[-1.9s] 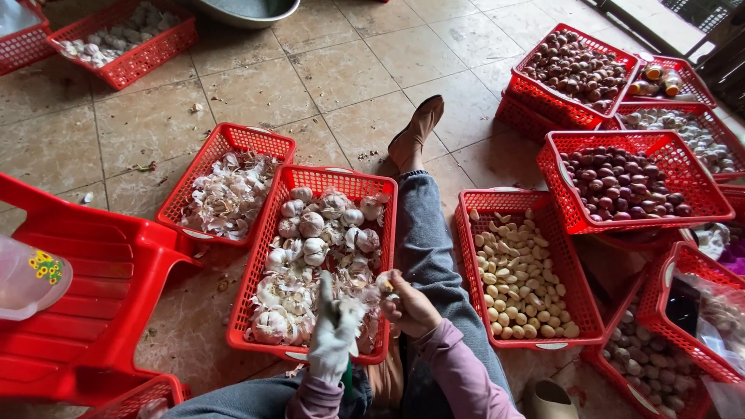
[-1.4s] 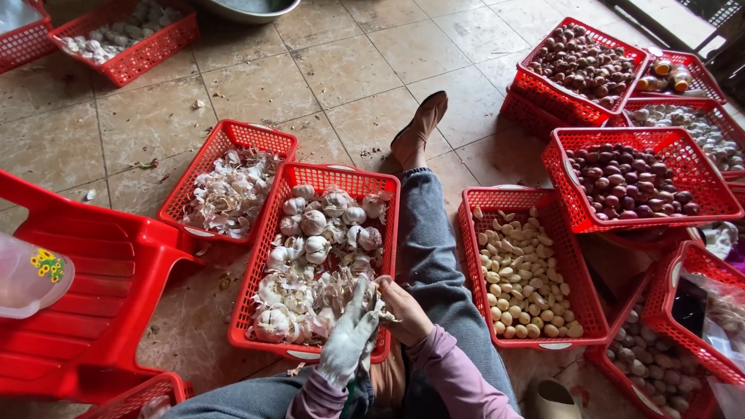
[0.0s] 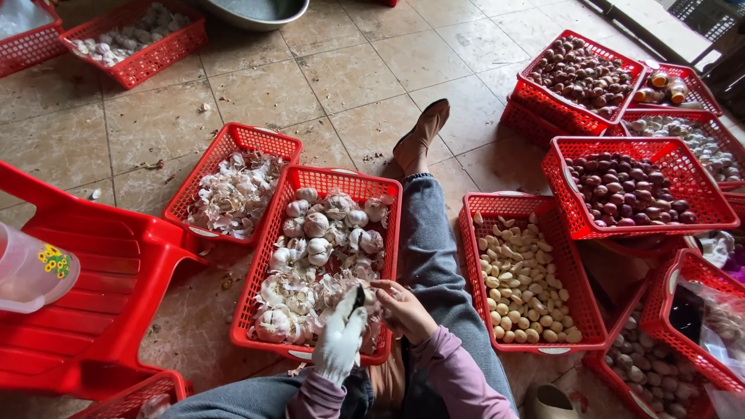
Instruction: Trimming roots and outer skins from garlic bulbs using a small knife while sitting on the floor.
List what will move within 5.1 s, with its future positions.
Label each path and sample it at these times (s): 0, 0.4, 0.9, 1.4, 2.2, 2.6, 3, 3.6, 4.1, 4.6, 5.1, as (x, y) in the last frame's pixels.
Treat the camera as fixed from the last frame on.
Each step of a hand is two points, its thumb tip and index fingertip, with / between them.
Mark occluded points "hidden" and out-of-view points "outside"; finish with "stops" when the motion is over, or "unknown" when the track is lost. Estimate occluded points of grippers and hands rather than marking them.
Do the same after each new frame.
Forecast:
small green-handled knife: (354, 335) (341, 347) (368, 335) (361, 342) (368, 345) (358, 346) (348, 345) (351, 345) (365, 344) (361, 342) (359, 347)
left hand: (360, 313)/(358, 284) (329, 300)/(333, 281) (378, 322)/(372, 285) (370, 318)/(364, 283) (366, 312)/(371, 287) (369, 314)/(364, 279) (356, 305)/(354, 281) (354, 302)/(352, 281) (374, 317)/(372, 285) (372, 316)/(364, 282) (364, 312)/(365, 282)
right hand: (379, 291)/(371, 284) (386, 300)/(367, 284) (384, 295)/(376, 275) (386, 292)/(377, 275) (381, 297)/(378, 284) (378, 304)/(377, 291) (389, 293)/(380, 282) (422, 275)/(412, 262) (384, 296)/(379, 285) (373, 291)/(371, 288) (376, 297)/(375, 288)

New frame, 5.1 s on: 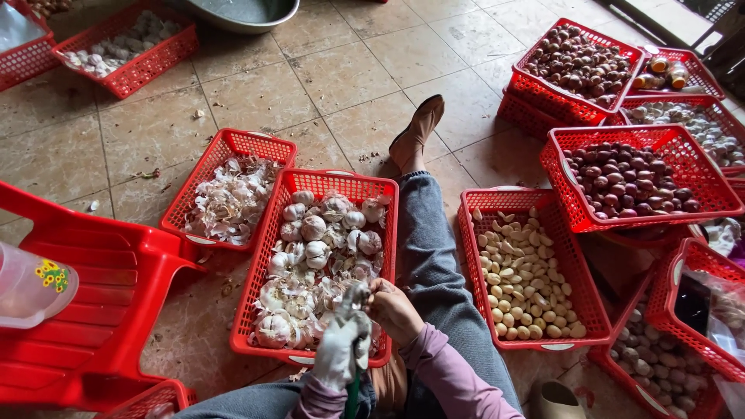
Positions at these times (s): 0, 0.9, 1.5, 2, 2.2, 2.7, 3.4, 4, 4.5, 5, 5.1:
small green-handled knife: (355, 349) (354, 344) (354, 346) (356, 349) (362, 349) (349, 344) (355, 344) (360, 347) (359, 344) (342, 340) (357, 339)
left hand: (359, 315)/(359, 283) (359, 313)/(357, 287) (355, 310)/(358, 289) (355, 312)/(358, 287) (350, 314)/(359, 310) (340, 306)/(342, 283) (363, 314)/(358, 286) (364, 313)/(362, 284) (361, 313)/(365, 284) (347, 305)/(337, 275) (366, 321)/(357, 279)

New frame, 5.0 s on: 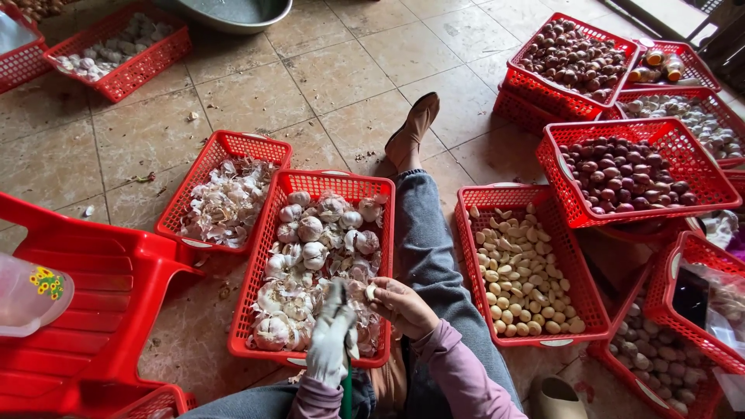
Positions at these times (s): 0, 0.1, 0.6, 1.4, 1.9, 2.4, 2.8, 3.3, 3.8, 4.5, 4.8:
small green-handled knife: (345, 345) (359, 342) (341, 342) (359, 349) (358, 350) (358, 347) (360, 340) (353, 347) (355, 346) (367, 344) (369, 343)
garlic clove: hidden hidden hidden hidden hidden hidden hidden hidden (411, 286) (380, 295) (379, 298)
left hand: (349, 308)/(338, 279) (368, 324)/(357, 282) (345, 309)/(332, 281) (362, 312)/(360, 285) (357, 313)/(354, 287) (359, 312)/(355, 283) (369, 319)/(360, 283) (358, 312)/(352, 283) (359, 313)/(353, 284) (376, 323)/(377, 291) (376, 319)/(374, 292)
right hand: (380, 292)/(369, 281) (380, 289)/(371, 281) (380, 296)/(369, 288) (374, 298)/(373, 266) (376, 296)/(379, 261) (380, 295)/(374, 280) (384, 293)/(378, 285) (386, 294)/(376, 288) (411, 282)/(402, 262) (387, 291)/(382, 285) (381, 295)/(382, 295)

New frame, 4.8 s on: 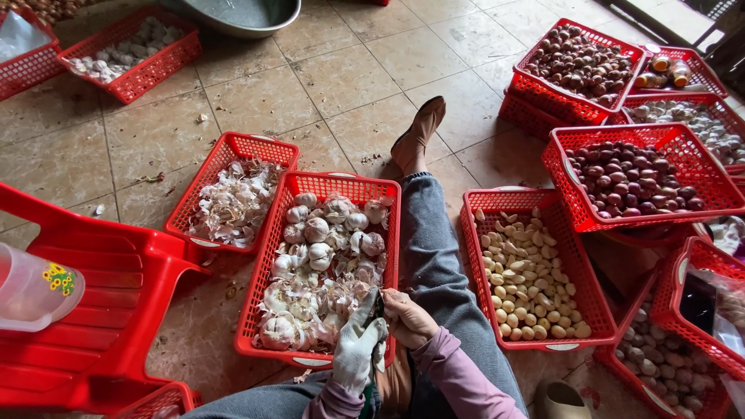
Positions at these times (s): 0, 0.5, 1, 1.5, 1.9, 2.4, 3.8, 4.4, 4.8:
small green-handled knife: (372, 345) (367, 349) (358, 343) (377, 342) (376, 341) (356, 346) (374, 341) (355, 343) (363, 346)
left hand: (380, 320)/(377, 293) (373, 320)/(375, 293) (368, 317)/(362, 285) (386, 332)/(382, 294) (383, 331)/(380, 297) (362, 315)/(354, 283) (383, 331)/(377, 292) (360, 316)/(351, 285) (372, 323)/(365, 287)
right hand: (385, 297)/(385, 297) (388, 296)/(379, 292) (387, 310)/(379, 271) (395, 292)/(384, 280) (393, 292)/(387, 288) (391, 305)/(377, 287) (389, 296)/(379, 285) (384, 302)/(375, 289) (381, 303)/(373, 289)

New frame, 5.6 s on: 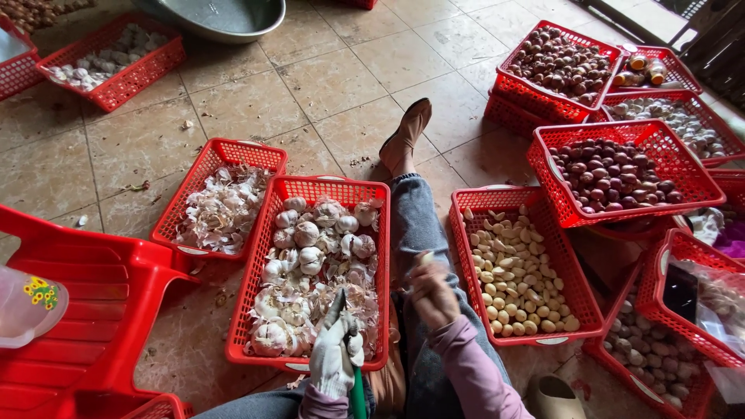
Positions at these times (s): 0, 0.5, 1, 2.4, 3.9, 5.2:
small green-handled knife: (350, 351) (345, 354) (333, 340) (346, 336) (355, 347) (359, 339)
left hand: (346, 314)/(348, 297) (338, 308)/(332, 301) (320, 352)/(309, 339) (349, 314)/(342, 285) (350, 318)/(356, 322) (365, 325)/(356, 285)
right hand: (421, 274)/(422, 254) (347, 301)/(345, 275) (274, 251)/(274, 246) (362, 293)/(356, 294) (362, 297)/(355, 281) (368, 289)/(364, 294)

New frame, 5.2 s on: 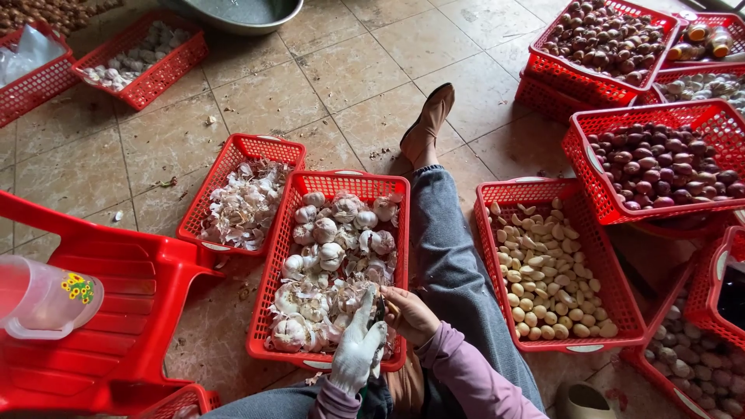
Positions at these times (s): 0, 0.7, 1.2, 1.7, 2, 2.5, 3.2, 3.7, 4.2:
small green-handled knife: (375, 341) (361, 343) (353, 351) (353, 353) (379, 339) (366, 340) (363, 344) (373, 338) (360, 348)
left hand: (381, 327)/(373, 286) (366, 318)/(362, 288) (344, 313)/(355, 302) (336, 315)/(333, 321) (386, 329)/(374, 288) (370, 317)/(360, 288) (362, 316)/(355, 285) (378, 322)/(366, 289) (353, 317)/(360, 302)
right hand: (386, 289)/(382, 294) (380, 294)/(373, 297) (387, 309)/(369, 290) (389, 307)/(374, 293) (390, 290)/(373, 283) (387, 295)/(371, 289) stops

